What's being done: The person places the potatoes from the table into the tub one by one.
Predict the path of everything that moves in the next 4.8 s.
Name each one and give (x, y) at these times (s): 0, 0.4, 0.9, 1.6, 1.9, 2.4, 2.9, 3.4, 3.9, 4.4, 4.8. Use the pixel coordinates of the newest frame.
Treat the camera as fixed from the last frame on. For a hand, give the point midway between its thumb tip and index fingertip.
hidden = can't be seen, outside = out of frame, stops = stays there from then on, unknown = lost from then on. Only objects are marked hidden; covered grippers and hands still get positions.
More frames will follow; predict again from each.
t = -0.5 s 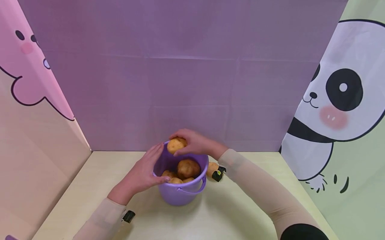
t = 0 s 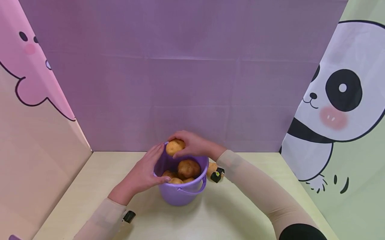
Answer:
round potato with dark spots: (175, 147) (166, 171) stops
oval yellow potato: (214, 171) (214, 171) (214, 171) (214, 171) (214, 171) (214, 171) (214, 171) (213, 169) (212, 168) (213, 167) (216, 162)
right hand: (166, 148) (168, 148) (176, 144) (200, 145) (205, 148) (207, 158) (204, 163) (201, 166) (201, 167) (202, 165) (206, 160)

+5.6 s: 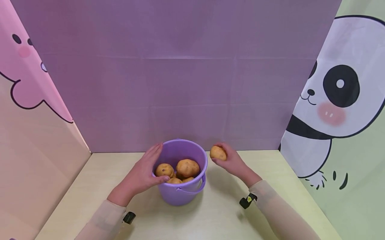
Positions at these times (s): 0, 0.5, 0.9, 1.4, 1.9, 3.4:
oval yellow potato: (218, 154) (217, 150) (216, 147) (207, 145) (194, 146) (183, 159)
right hand: (207, 153) (206, 148) (205, 146) (196, 143) (184, 146) (174, 160)

